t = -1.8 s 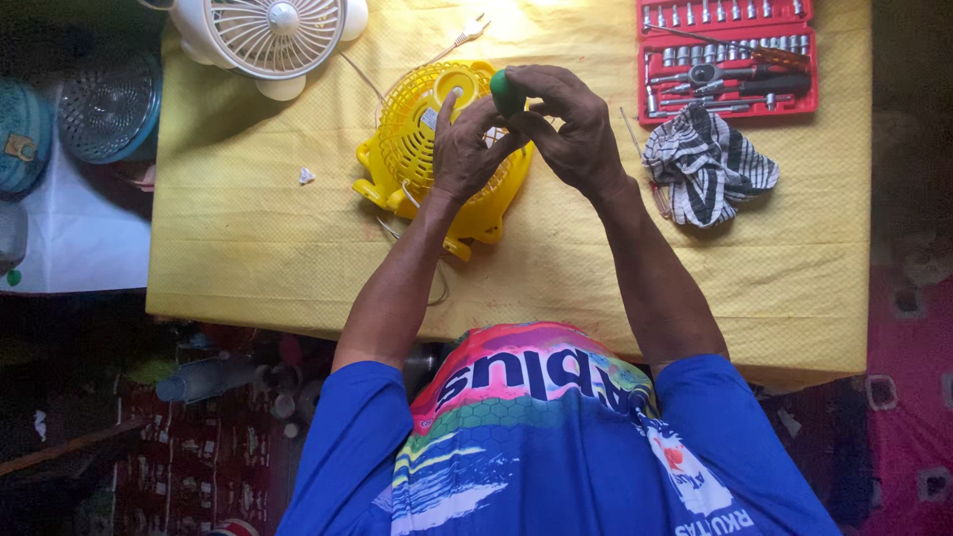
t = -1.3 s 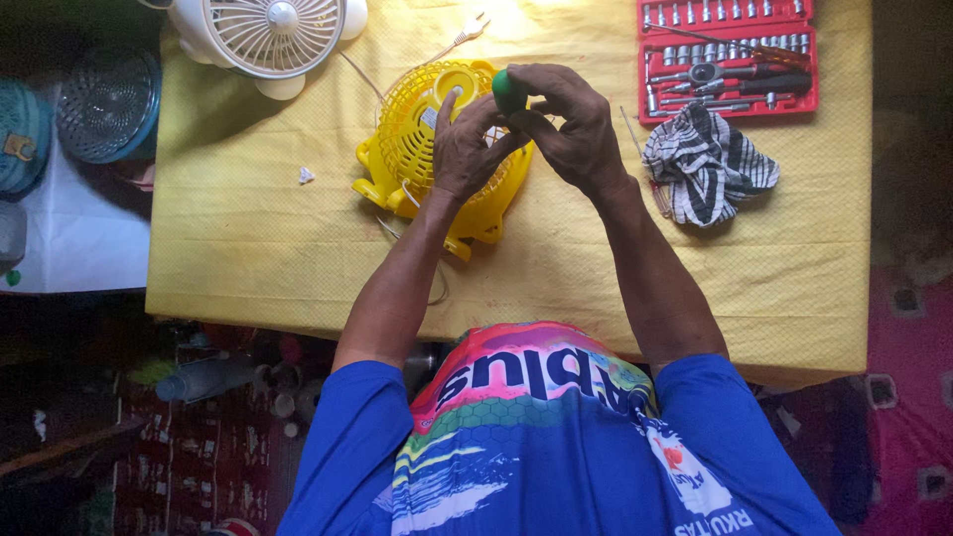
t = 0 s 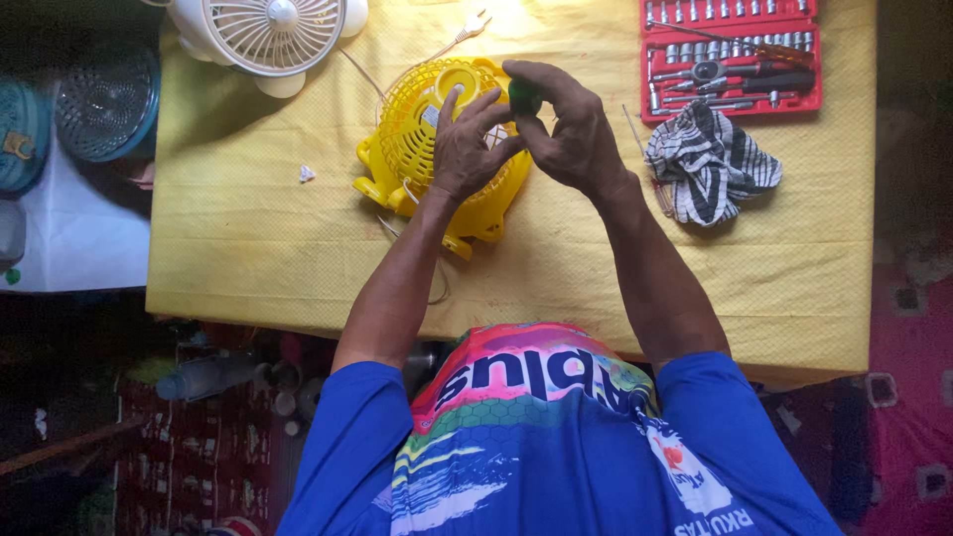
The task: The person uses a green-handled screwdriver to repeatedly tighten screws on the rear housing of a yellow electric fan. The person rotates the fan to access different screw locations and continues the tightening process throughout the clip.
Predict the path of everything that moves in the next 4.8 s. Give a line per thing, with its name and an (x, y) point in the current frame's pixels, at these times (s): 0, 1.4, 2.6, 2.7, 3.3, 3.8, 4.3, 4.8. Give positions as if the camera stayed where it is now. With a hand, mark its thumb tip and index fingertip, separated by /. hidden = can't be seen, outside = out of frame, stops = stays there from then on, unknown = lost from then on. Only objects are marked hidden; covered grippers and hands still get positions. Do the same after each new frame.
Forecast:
yellow electric fan: (448, 146) (451, 149) (455, 151) (456, 152) (479, 135) (480, 125) (476, 132) (456, 131)
green-handled screwdriver: (524, 100) (573, 104) (566, 182) (561, 182) (570, 157) (570, 157) (569, 184) (564, 186)
left hand: (529, 141)/(517, 108) (516, 133)/(519, 97) (459, 119)/(438, 83) (463, 120)/(441, 80) (456, 87)/(428, 73) (480, 93)/(436, 61) (479, 135)/(435, 91) (515, 172)/(516, 132)
right hand: (515, 110)/(507, 62) (574, 95)/(590, 40) (568, 156)/(599, 129) (571, 159)/(591, 133) (554, 164)/(553, 145) (556, 154)/(558, 134) (583, 174)/(607, 135) (591, 165)/(624, 122)

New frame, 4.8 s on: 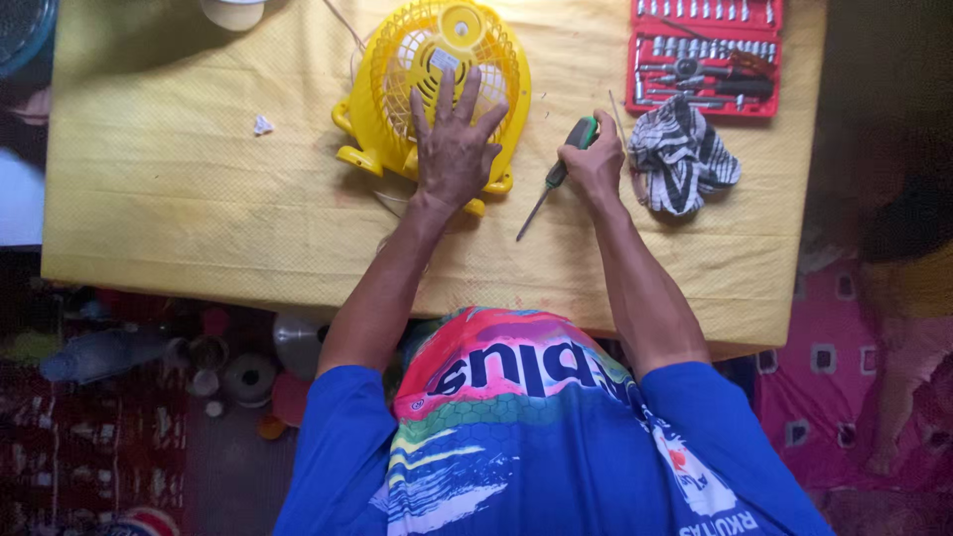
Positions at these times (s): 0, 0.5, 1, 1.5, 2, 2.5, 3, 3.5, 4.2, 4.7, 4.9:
yellow electric fan: (439, 92) (430, 110) (433, 110) stops
green-handled screwdriver: (560, 170) (517, 146) (500, 147) (471, 146) (465, 148) (479, 139) (456, 147) (457, 150) (471, 143) stops
left hand: (497, 145)/(504, 103) (515, 170)/(532, 140) (519, 167)/(529, 136) (521, 176)/(524, 141) (524, 178)/(522, 150) (526, 184)/(527, 149) (536, 183)/(523, 136) (532, 185)/(531, 155) (530, 189)/(532, 151) (532, 189)/(530, 144) (533, 187)/(531, 152)
right hand: (564, 146)/(598, 107) (548, 126)/(591, 64) (519, 150)/(545, 99) (504, 164)/(519, 112) (524, 159)/(515, 122) (511, 151)/(519, 114) (506, 165)/(491, 131) (501, 175)/(505, 124) (507, 159)/(521, 112) (511, 159)/(515, 117) (518, 155)/(518, 116)

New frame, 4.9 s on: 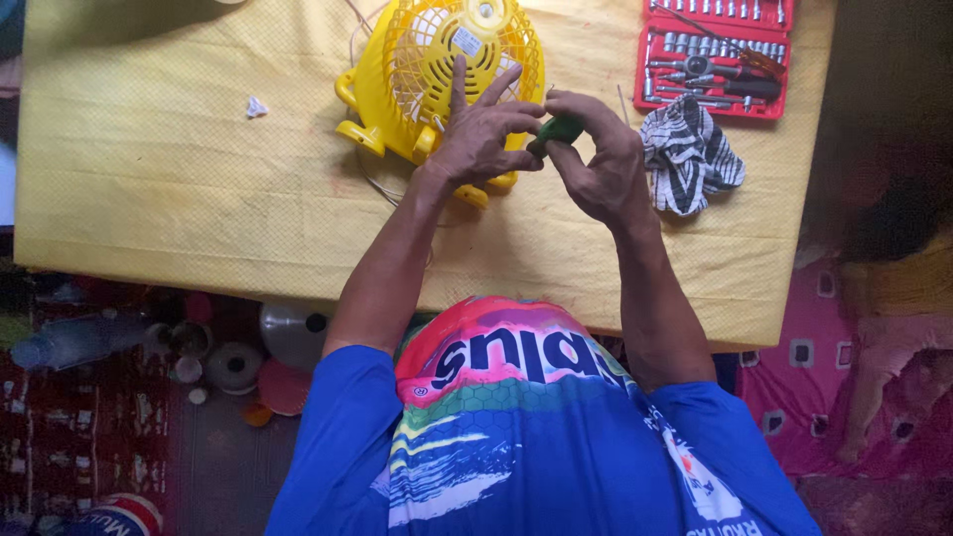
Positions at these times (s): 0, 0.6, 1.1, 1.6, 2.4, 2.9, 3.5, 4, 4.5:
right hand: (545, 139)/(550, 97) (539, 145)/(548, 101) (538, 153)/(554, 105) (538, 152)/(560, 92) (546, 150)/(547, 105) (550, 144)/(551, 100) (542, 151)/(555, 103) (535, 160)/(547, 117) (536, 148)/(550, 96)

